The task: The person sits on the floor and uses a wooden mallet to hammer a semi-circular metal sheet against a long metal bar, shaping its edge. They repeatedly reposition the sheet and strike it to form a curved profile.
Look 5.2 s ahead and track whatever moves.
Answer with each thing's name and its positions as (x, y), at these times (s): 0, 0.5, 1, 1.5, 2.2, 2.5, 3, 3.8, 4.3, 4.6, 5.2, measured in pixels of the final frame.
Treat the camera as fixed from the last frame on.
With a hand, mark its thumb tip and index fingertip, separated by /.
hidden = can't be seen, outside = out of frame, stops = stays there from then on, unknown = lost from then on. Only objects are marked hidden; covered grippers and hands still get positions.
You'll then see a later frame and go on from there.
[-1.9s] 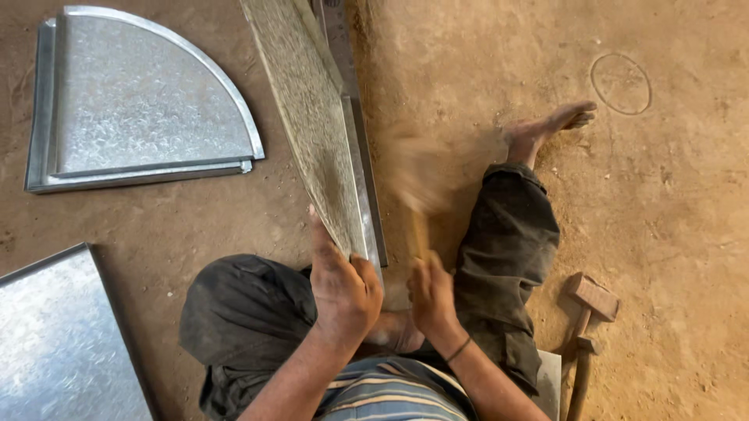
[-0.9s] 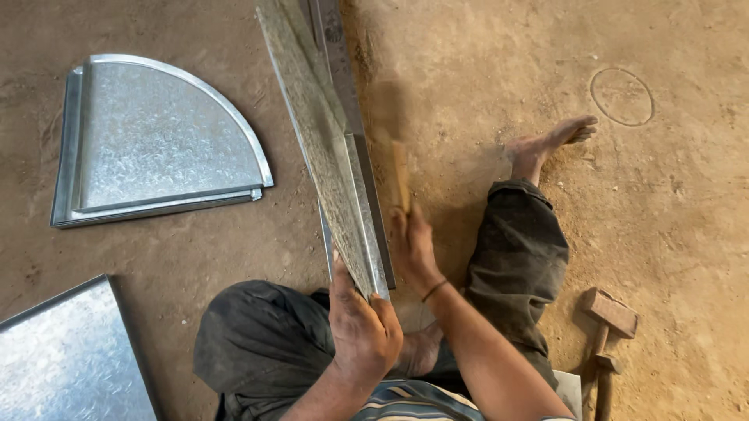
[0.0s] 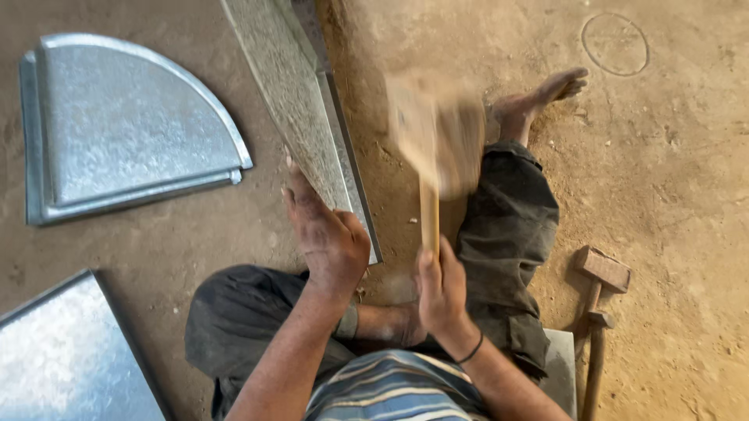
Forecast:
wooden mallet: (432, 164) (398, 211) (418, 264) (384, 239) (339, 242) (354, 228) (355, 232) (332, 76) (396, 52) (381, 130) (597, 155)
quarter-circle galvanized metal sheet: (298, 105) (295, 116) (291, 136) (284, 145) (242, 279) (213, 248) (255, 233) (222, 217) (231, 206) (233, 210) (228, 170)
left hand: (336, 211)/(294, 167) (322, 195)/(283, 158) (311, 202)/(275, 170) (331, 217)/(281, 187) (138, 328)/(127, 305) (106, 209)/(58, 178) (316, 327)/(280, 307) (267, 276)/(185, 284) (265, 263)/(189, 273) (254, 267)/(192, 267) (241, 220)/(176, 220)
right hand: (425, 247)/(419, 258) (419, 296)/(416, 309) (418, 317)/(418, 315) (410, 304)/(412, 320) (389, 294)/(401, 297) (393, 295)/(401, 302) (392, 300)/(398, 312) (357, 142)/(352, 154) (408, 169)/(397, 187) (399, 196)/(392, 213) (447, 245)/(432, 244)

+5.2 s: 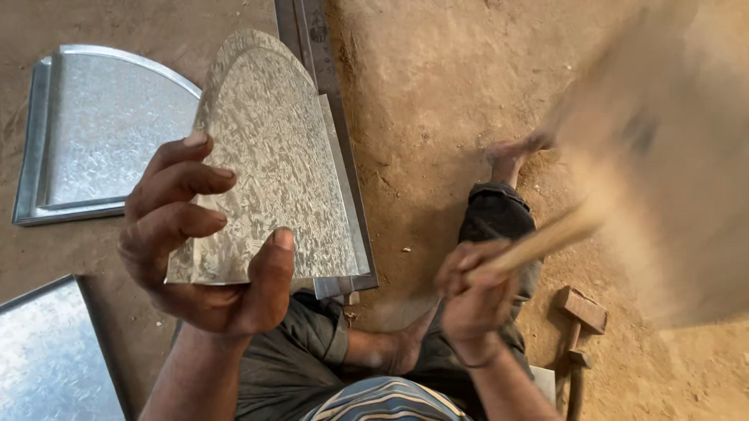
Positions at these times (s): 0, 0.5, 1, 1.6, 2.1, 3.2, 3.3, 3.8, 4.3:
wooden mallet: (632, 193) (383, 254) (441, 246) (411, 238) (450, 231) (345, 117) (364, 64) (318, 76) (341, 74)
quarter-circle galvanized metal sheet: (269, 170) (276, 187) (279, 179) (281, 179) (277, 177) (280, 165) (281, 164) (284, 175) (283, 173)
left hand: (274, 228)/(206, 220) (293, 233)/(233, 225) (287, 226)/(217, 220) (300, 238)/(229, 228) (300, 250)/(229, 235) (309, 256)/(231, 244) (309, 263)/(234, 252) stops
right hand: (468, 275)/(450, 273) (433, 315)/(431, 327) (444, 333)/(434, 347) (431, 331)/(423, 344) (417, 289)/(406, 295) (366, 167)/(366, 181) (369, 153)/(363, 171) (345, 143)/(349, 161) (362, 129)/(366, 134)

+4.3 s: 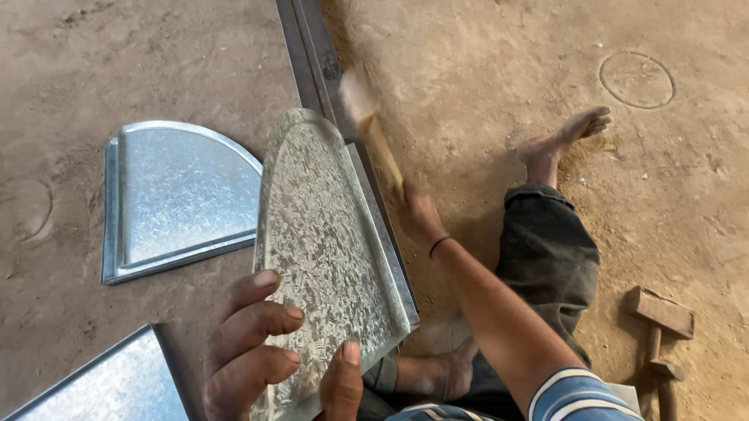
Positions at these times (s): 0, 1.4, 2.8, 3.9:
wooden mallet: (367, 117) (431, 276) (486, 281) (412, 176)
quarter-circle galvanized metal sheet: (322, 257) (356, 296) (297, 306) (306, 281)
left hand: (356, 347)/(282, 351) (370, 346)/(300, 361) (163, 362)/(189, 355) (230, 319)/(201, 337)
right hand: (396, 166)/(400, 169) (475, 376)/(482, 394) (497, 362)/(507, 374) (416, 227)/(426, 230)

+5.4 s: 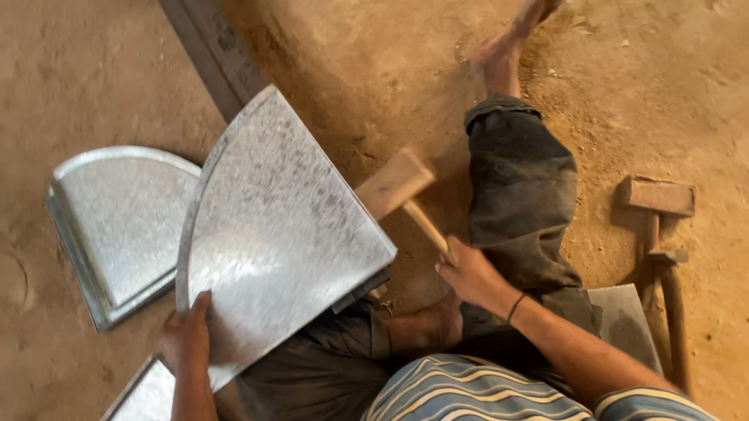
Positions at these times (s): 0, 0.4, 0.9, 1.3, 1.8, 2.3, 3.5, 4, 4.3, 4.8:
wooden mallet: (404, 196) (438, 213) (461, 201) (400, 176) (383, 130) (397, 122) (270, 125) (320, 139) (350, 175) (389, 261)
quarter-circle galvanized metal sheet: (275, 234) (271, 241) (276, 249) (288, 268) (307, 280) (299, 273) (149, 375) (154, 335) (148, 352) (180, 335)
left hand: (210, 279)/(196, 304) (209, 281)/(196, 310) (208, 293)/(193, 317) (224, 315)/(206, 345) (235, 335)/(221, 373) (230, 333)/(216, 366) (81, 343)/(94, 361) (87, 264)/(100, 297) (66, 269)/(90, 303) (112, 255)/(112, 287)
right hand: (444, 241)/(456, 231) (463, 283)/(475, 280) (468, 282)/(482, 280) (415, 239)/(431, 237) (397, 190)/(410, 189) (399, 200)/(412, 198) (294, 179)/(308, 190) (364, 210)/(374, 224) (400, 261)/(413, 270) (443, 331)/(456, 334)

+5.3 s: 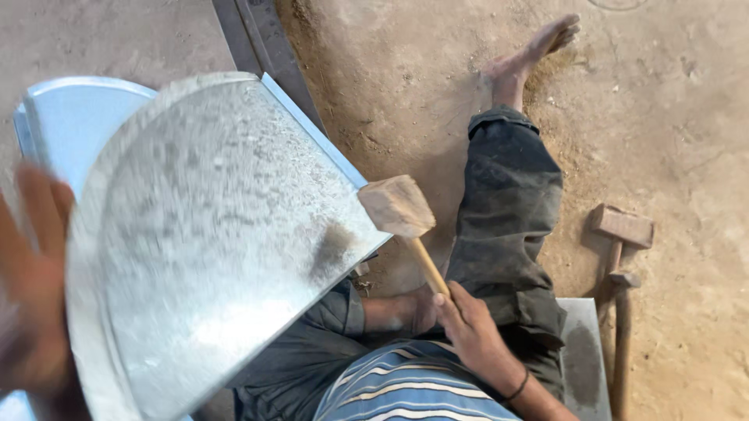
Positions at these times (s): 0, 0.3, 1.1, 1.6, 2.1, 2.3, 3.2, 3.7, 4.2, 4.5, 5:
wooden mallet: (406, 225) (411, 208) (430, 165) (415, 155) (397, 106) (484, 86) (441, 118) (423, 138) (456, 146) (447, 171) (466, 182)
quarter-circle galvanized metal sheet: (217, 234) (289, 253) (246, 231) (275, 217) (270, 219) (274, 220) (268, 202) (265, 188) (261, 184) (260, 183) (251, 184)
left hand: outside (207, 313)/(198, 299) (180, 266)/(177, 268) (222, 267)/(224, 271) (216, 250)/(207, 272) (219, 248)/(216, 250) (212, 229)/(206, 240) (207, 215)/(199, 216) (202, 211)/(191, 221) (190, 217)/(189, 228) (177, 229)/(186, 243)
right hand: (439, 295)/(443, 311) (441, 283)/(437, 298) (423, 242)/(417, 245) (426, 222)/(425, 222) (399, 162)/(411, 164) (419, 146)/(429, 151) (411, 185)/(422, 188) (417, 202)/(431, 198) (434, 226)/(446, 227) (445, 247)/(458, 244) (455, 280)/(468, 280)

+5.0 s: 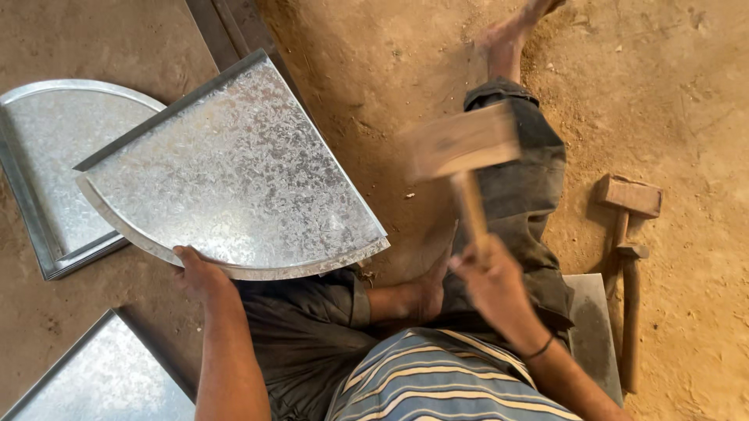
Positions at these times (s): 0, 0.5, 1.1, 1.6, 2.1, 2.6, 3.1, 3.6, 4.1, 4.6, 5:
wooden mallet: (462, 164) (535, 157) (439, 184) (405, 194) (476, 188) (398, 108) (409, 59) (349, 175) (328, 167) (316, 135) (267, 47)
quarter-circle galvanized metal sheet: (240, 181) (241, 183) (244, 179) (246, 181) (254, 183) (253, 184) (259, 183) (153, 189) (178, 116) (187, 101) (205, 85)
left hand: (167, 235)/(179, 247) (165, 235)/(175, 245) (171, 235)/(174, 236) (174, 239)/(178, 239) (192, 229)/(184, 231) (201, 225)/(189, 218) (201, 222)/(191, 227) (153, 262)/(108, 254) (270, 212)/(224, 186) (289, 218)/(258, 182) (298, 202)/(241, 160)
right hand: (456, 265)/(469, 264) (480, 260)/(493, 258) (441, 268)/(452, 267) (430, 258)/(443, 256) (453, 275)/(466, 275) (396, 181)/(410, 180) (384, 132)/(392, 135) (387, 240)/(406, 236) (370, 235)/(386, 237) (362, 194)/(370, 204) (304, 110)/(314, 120)

